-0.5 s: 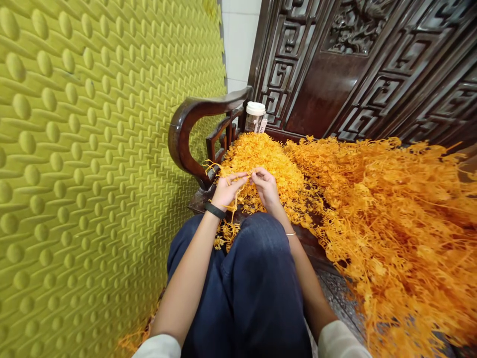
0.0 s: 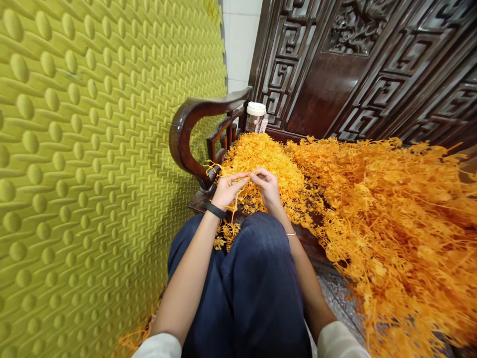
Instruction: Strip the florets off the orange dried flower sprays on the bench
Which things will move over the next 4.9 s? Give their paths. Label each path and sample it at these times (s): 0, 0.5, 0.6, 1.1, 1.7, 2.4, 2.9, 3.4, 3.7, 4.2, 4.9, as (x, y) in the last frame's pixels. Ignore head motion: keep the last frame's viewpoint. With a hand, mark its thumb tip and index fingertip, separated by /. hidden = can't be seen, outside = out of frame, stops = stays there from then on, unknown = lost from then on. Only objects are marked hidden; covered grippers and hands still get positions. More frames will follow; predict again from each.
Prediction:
orange dried flower spray: (233, 207) (232, 209) (233, 209) (238, 209) (240, 208) (245, 202) (244, 202) (245, 206) stops
left hand: (251, 180)/(251, 177) (253, 187)/(259, 180) (254, 188)/(259, 180) (259, 184)/(262, 178) (264, 183)/(266, 182) (258, 183)/(261, 196) (254, 186)/(259, 191) (254, 176)/(262, 191) (257, 181)/(261, 200) (264, 185)/(265, 211) (269, 187)/(261, 208)
right hand: (250, 176)/(253, 176) (256, 177)/(258, 177) (256, 176)/(259, 177) (261, 173)/(264, 173) (263, 173)/(266, 173) (266, 171)/(266, 177) (283, 167)/(283, 170) (271, 170)/(266, 164) (257, 173)/(251, 163) (258, 173)/(260, 173) (272, 172)/(274, 174)

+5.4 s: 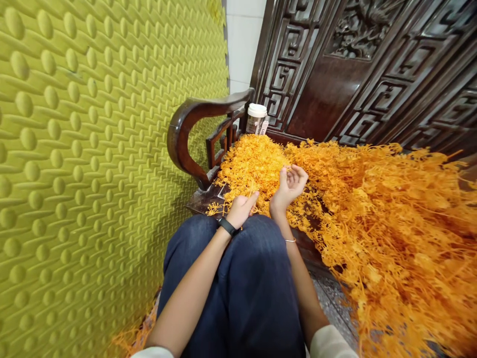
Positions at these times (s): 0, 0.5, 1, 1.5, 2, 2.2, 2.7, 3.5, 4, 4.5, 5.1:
orange dried flower spray: (242, 210) (242, 209) (239, 205) (239, 204) (245, 203) (247, 203) (247, 202) (239, 202) (236, 203) (234, 201) (237, 206)
left hand: (259, 192)/(253, 213) (260, 185)/(251, 207) (252, 183)/(249, 204) (254, 185)/(251, 205) (259, 188)/(253, 209) (260, 191)/(253, 213) (259, 192)/(252, 213) (251, 189)/(246, 210) (244, 187)/(246, 208) (243, 183)/(243, 181) (248, 184)/(247, 175)
right hand: (286, 170)/(291, 168) (264, 170)/(252, 174) (252, 182)/(245, 182) (260, 176)/(259, 177) (267, 170)/(265, 171) (276, 170)/(273, 171) (287, 174)/(282, 175) (284, 173)/(281, 176) (286, 169)/(281, 167) (254, 176)/(253, 173) (248, 183)/(249, 176)

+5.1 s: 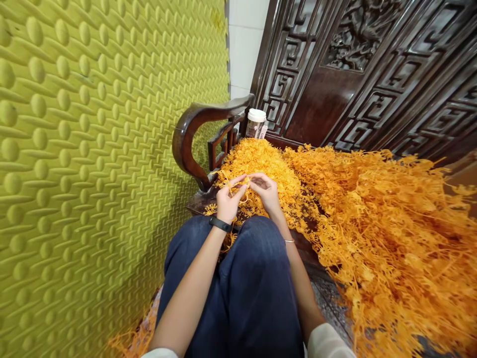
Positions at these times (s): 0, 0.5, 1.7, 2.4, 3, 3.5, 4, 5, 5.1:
orange dried flower spray: (237, 207) (233, 209) (232, 213) (231, 215) (238, 211) (245, 207) (244, 207) (237, 210) (236, 210)
left hand: (248, 186)/(247, 177) (247, 187)/(241, 180) (246, 187)/(243, 185) (242, 187)/(241, 183) (253, 185)/(246, 195) (256, 185)/(250, 196) (253, 186)/(248, 197) (249, 189)/(245, 179) (248, 189)/(244, 178)
right hand: (248, 185)/(249, 178) (250, 182)/(247, 180) (249, 182)/(249, 185) (243, 187)/(245, 185) (249, 184)/(251, 184) (254, 182)/(256, 183) (253, 182)/(256, 183) (267, 187)/(269, 179) (277, 204)/(281, 198)

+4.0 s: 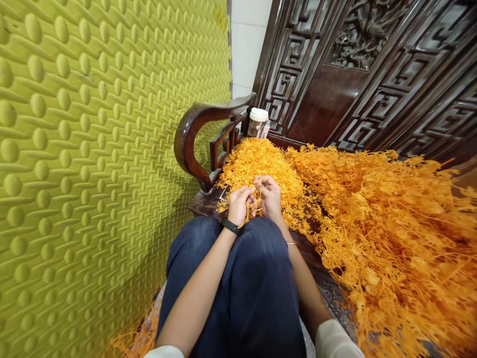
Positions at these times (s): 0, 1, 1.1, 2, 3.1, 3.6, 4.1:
orange dried flower spray: (247, 209) (239, 212) (238, 211) (242, 226) (224, 233) (227, 235) (233, 240)
left hand: (256, 188)/(251, 198) (252, 191)/(248, 180) (251, 190)/(246, 179) (255, 191)/(252, 179) (228, 175)/(249, 186) (235, 182)/(256, 194) (241, 188)/(255, 194)
right hand: (255, 183)/(258, 184) (270, 189)/(272, 180) (280, 205)/(284, 199) (303, 275)/(297, 275) (264, 165)/(259, 159) (259, 180)/(253, 177) (260, 204)/(259, 202)

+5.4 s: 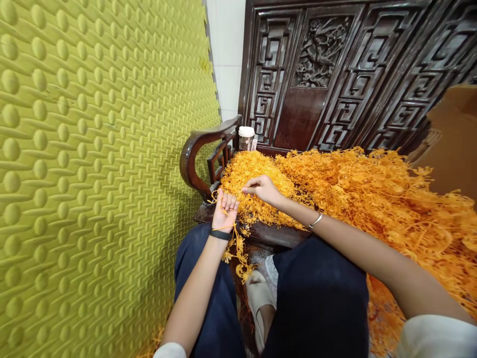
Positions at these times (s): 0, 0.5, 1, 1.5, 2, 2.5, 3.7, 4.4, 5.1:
orange dried flower spray: (236, 239) (232, 242) (233, 243) (231, 240) (228, 237) (224, 235) (233, 245) stops
left hand: (218, 188)/(222, 208) (223, 193)/(224, 213) (219, 197)/(221, 216) (212, 197)/(216, 215) (203, 196)/(207, 215) (189, 195)/(195, 215) (213, 202)/(213, 215) (216, 203)/(215, 218) (219, 204)/(215, 220)
right hand: (239, 190)/(244, 193) (260, 165)/(259, 169) (264, 169)/(263, 158) (239, 213)/(233, 204) (237, 192)/(238, 189) (244, 225)/(230, 208) unknown

